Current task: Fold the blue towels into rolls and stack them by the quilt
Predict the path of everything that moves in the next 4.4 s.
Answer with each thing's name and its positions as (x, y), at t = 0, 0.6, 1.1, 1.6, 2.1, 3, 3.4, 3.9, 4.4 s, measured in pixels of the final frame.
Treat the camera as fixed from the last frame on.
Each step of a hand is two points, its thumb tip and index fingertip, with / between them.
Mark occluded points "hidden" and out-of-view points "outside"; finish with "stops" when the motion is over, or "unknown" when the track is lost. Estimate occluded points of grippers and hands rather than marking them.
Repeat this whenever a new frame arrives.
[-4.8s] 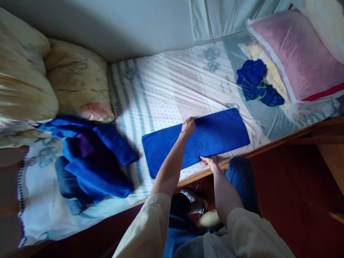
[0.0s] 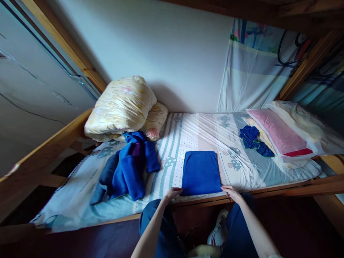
left hand: (183, 190)/(183, 191) (186, 166)/(186, 167) (187, 154)/(187, 156) (187, 154)/(185, 152) (192, 161)/(190, 155) (185, 192)/(184, 183) (181, 194)/(182, 193) unknown
right hand: (221, 187)/(220, 188) (217, 167)/(216, 166) (214, 156)/(213, 155) (211, 154)/(212, 150) (207, 160)/(209, 153) (216, 187)/(216, 179) (221, 189)/(220, 186) (219, 188)/(219, 191) (221, 192)/(223, 197)

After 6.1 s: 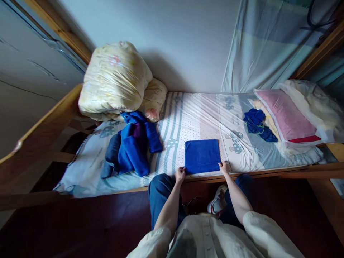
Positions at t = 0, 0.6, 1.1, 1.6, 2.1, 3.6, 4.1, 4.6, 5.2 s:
right hand: (219, 163)/(219, 163) (220, 163)/(220, 162) (215, 170)/(212, 163) (217, 168)/(212, 162) (218, 175)/(213, 170) (217, 166)/(218, 167) (217, 167)/(218, 167) (217, 166)/(219, 162) (217, 170)/(212, 164)

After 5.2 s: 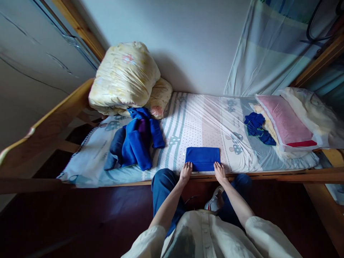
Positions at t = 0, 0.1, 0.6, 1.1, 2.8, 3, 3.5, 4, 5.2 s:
left hand: (189, 169)/(192, 163) (189, 168)/(192, 163) (189, 171)/(192, 166) (185, 171)/(190, 166) (185, 167)/(184, 166) (185, 167)/(184, 164) (188, 171)/(193, 164) (187, 170)/(193, 165) (187, 161)/(185, 160)
right hand: (217, 169)/(212, 163) (217, 169)/(212, 163) (216, 170)/(211, 165) (217, 168)/(213, 166) (216, 165)/(218, 164) (218, 166)/(219, 162) (217, 170)/(212, 163) (217, 168)/(213, 164) (217, 161)/(218, 162)

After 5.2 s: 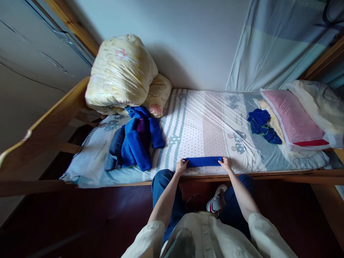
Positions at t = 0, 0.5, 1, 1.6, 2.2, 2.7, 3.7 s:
plain blue towel: (203, 162) (203, 161) (205, 159) (189, 150) (156, 141) (157, 142) (149, 139)
left hand: (188, 161)/(186, 159) (189, 162)/(185, 159) (192, 159)/(189, 155) (179, 149)/(173, 140) (159, 148)/(152, 145) (159, 149)/(154, 147) (189, 169)/(192, 163)
right hand: (219, 161)/(220, 161) (219, 160)/(220, 159) (220, 161)/(221, 157) (177, 151)/(177, 146) (130, 142)/(139, 137) (132, 141)/(140, 137) (229, 188)/(230, 185)

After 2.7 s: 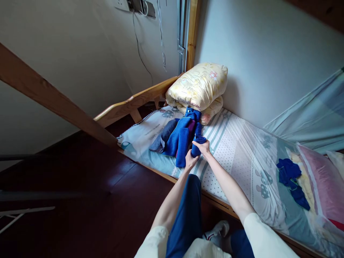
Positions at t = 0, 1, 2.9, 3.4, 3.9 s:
plain blue towel: (197, 148) (193, 142) stops
blue towel with green trim: (293, 187) (293, 187) (293, 187) (281, 194) (255, 209)
left hand: (199, 155)/(195, 151) (211, 188)/(214, 182) (223, 191)/(224, 188) unknown
right hand: (192, 141)/(196, 139) (256, 235)/(253, 232) unknown

